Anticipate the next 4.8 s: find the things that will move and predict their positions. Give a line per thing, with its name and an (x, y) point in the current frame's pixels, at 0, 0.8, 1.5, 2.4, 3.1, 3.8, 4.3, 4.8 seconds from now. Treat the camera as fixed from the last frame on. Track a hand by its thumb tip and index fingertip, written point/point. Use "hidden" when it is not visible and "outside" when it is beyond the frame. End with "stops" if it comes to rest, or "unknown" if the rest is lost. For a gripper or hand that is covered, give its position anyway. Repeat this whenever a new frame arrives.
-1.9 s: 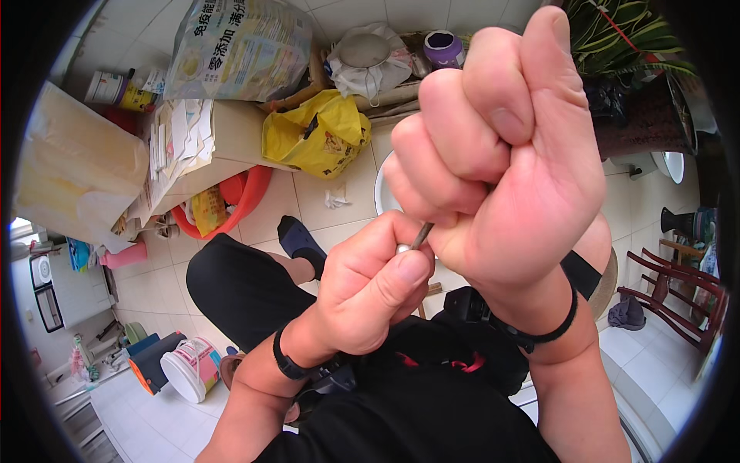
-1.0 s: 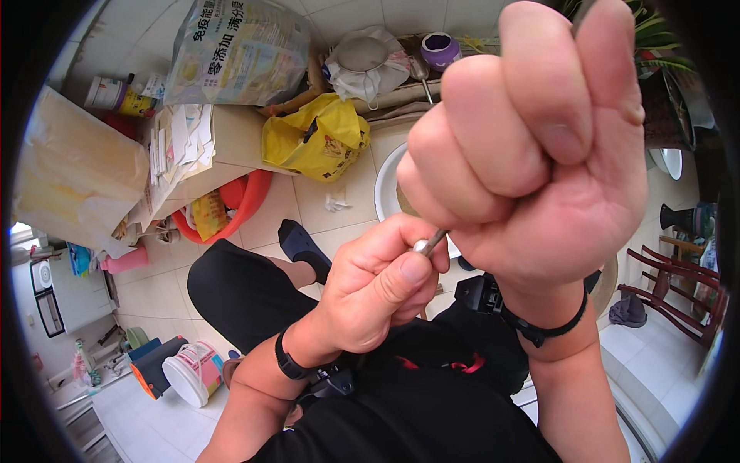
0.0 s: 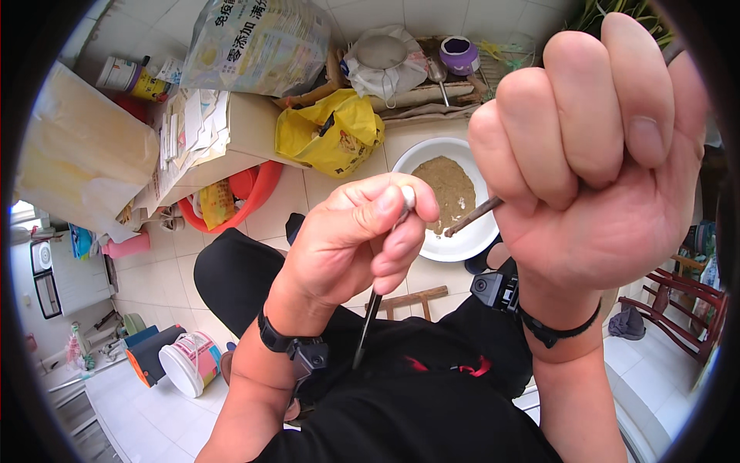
dark metal rod with flattened end: (487, 207) (475, 203) hidden (474, 213) (459, 221) (482, 225) (469, 226) (443, 219)
metal rod with white knob: (376, 296) (432, 227) (429, 229) (425, 251) (424, 238) (425, 244) (436, 247) (440, 239)
left hand: (391, 181)/(438, 207) (450, 240)/(469, 216) (456, 245)/(473, 228) (453, 269)/(462, 233) (447, 248)/(458, 227) (451, 247)/(459, 238) (465, 250)/(467, 236) (455, 244)/(461, 225)

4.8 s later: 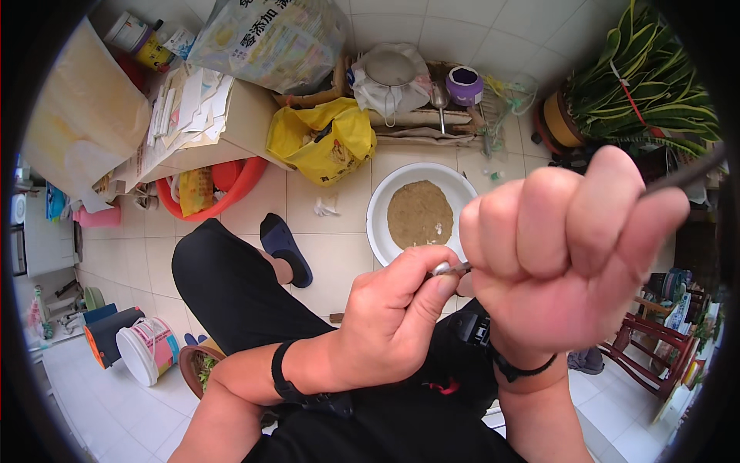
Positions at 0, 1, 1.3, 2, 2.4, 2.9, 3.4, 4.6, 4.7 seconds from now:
dark metal rod with flattened end: (464, 267) (504, 278) (507, 276) (500, 287) (472, 281) (472, 267) (470, 263) (492, 271) (488, 272)
metal rod with white knob: (435, 272) (446, 282) (451, 279) (446, 288) (445, 281) (441, 284) hidden (302, 416) (302, 414)
left hand: (449, 279)/(455, 261) (451, 294)/(464, 272) (459, 295)/(470, 271) (471, 301)/(478, 283) (460, 290)/(463, 280) (457, 287)/(461, 279) (448, 280)/(453, 284) (449, 282)/(460, 296) (448, 282)/(459, 297)
right hand: (673, 192)/(592, 252) (717, 231)/(647, 284) (719, 238)/(649, 289) (713, 266)/(639, 308) (709, 286)/(607, 315) (648, 149)/(584, 230) (594, 122)/(557, 195) (637, 123)/(604, 212) (635, 127)/(605, 212)

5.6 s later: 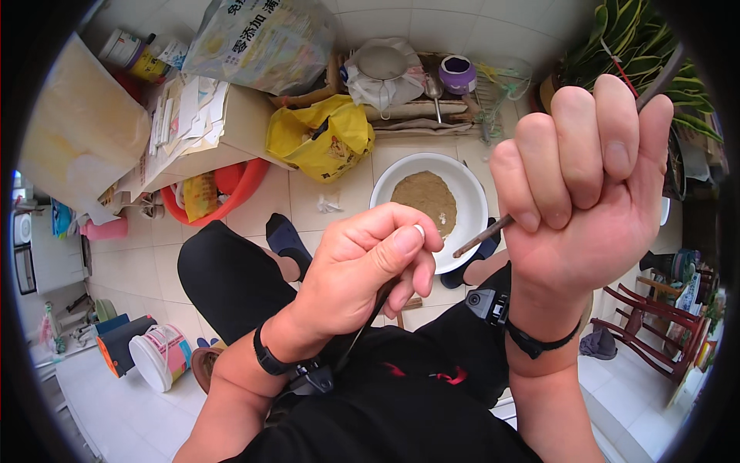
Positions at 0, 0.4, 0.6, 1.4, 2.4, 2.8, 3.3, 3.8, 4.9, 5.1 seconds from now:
dark metal rod with flattened end: (494, 228) (473, 243) (466, 247) (477, 221) (464, 237) (490, 229) (469, 241) hidden (465, 250) (470, 254)
metal rod with white knob: (379, 303) (359, 334) (366, 311) (416, 265) (367, 342) (417, 263) hidden hidden (433, 246) (435, 252)
left hand: (415, 227)/(432, 242) (402, 233)/(436, 244) (400, 227)/(429, 240) (407, 231)/(455, 245) (414, 221)/(447, 255) (404, 229)/(446, 260) (426, 241)/(443, 274) (432, 253)/(431, 286) (427, 239)/(458, 258) (431, 250)/(458, 261)
right hand: (657, 104)/(624, 176) (672, 124)/(618, 203) (678, 138)/(613, 219) (698, 134)/(633, 224) (678, 144)/(608, 222) (690, 146)/(638, 212) (669, 131)/(603, 211) unknown

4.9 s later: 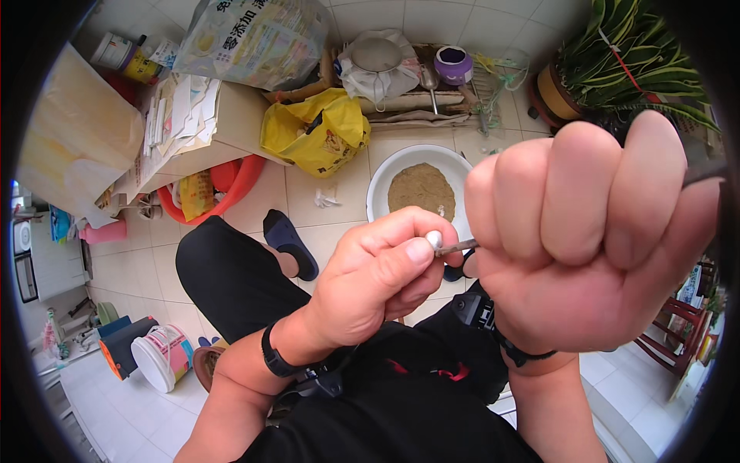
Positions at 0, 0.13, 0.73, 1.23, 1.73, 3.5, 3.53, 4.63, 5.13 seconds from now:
dark metal rod with flattened end: (465, 245) (469, 251) (464, 244) (453, 240) (443, 236) (449, 251) (451, 254) (480, 266) (553, 207)
metal rod with white knob: (432, 241) (434, 246) (431, 241) (419, 254) (419, 249) (426, 260) (425, 262) (373, 348) (374, 336)
left hand: (425, 233)/(458, 252) (430, 244)/(458, 256) (428, 239)/(448, 252) (449, 261)/(457, 251) (444, 256)/(451, 255) (446, 265)/(449, 270) (447, 267)/(448, 271) (441, 250)/(451, 286) (421, 235)/(437, 263)

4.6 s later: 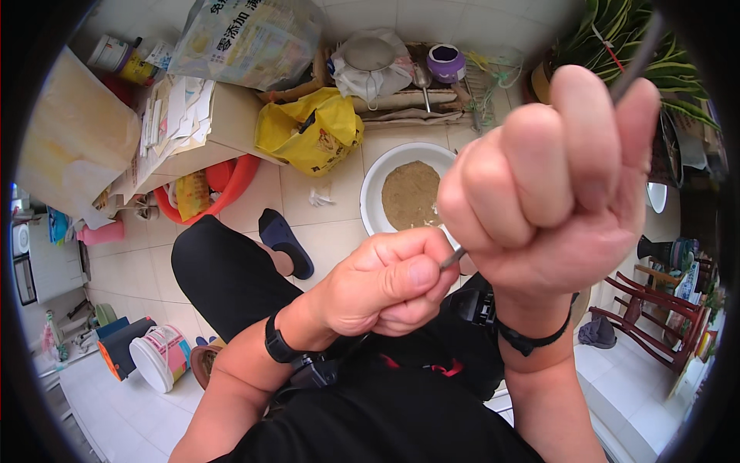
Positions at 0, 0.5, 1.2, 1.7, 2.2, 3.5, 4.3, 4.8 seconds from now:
dark metal rod with flattened end: (456, 256) (535, 198) (484, 220) (467, 218) (447, 221) (447, 249) (474, 251) (463, 248)
metal rod with white knob: (358, 341) (360, 329) (376, 282) (381, 269) (348, 336) hidden (381, 299) (404, 275)
left hand: (424, 243)/(436, 280) (404, 229)/(423, 257) (392, 232)/(407, 247) (394, 238)/(399, 256) (402, 230)/(409, 246) (426, 251)/(446, 270) (411, 237)/(439, 265) (407, 231)/(446, 263)
right hand: (632, 63)/(600, 181) (689, 103)/(660, 169) (672, 83)/(624, 173) (646, 73)/(592, 169) (624, 73)/(568, 171) (693, 148)/(606, 230) (696, 131)/(640, 217) unknown

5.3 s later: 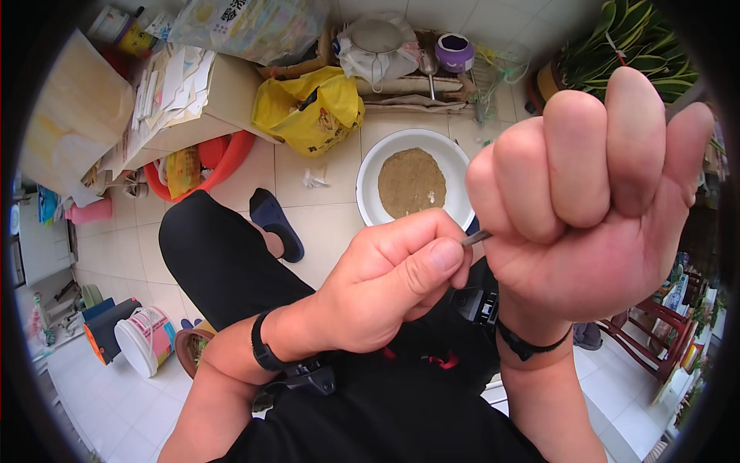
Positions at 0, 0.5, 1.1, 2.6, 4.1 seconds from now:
dark metal rod with flattened end: (478, 237) (471, 211) hidden (468, 183) (457, 208)
metal rod with white knob: (398, 284) (381, 301) (373, 291) (360, 308) (346, 340)
left hand: (451, 233)/(459, 274) (419, 200)/(444, 244) (430, 212)/(444, 227) (412, 181)/(435, 233) (429, 205)/(439, 255)
right hand: (691, 119)/(628, 205) (660, 103)/(599, 169) unknown

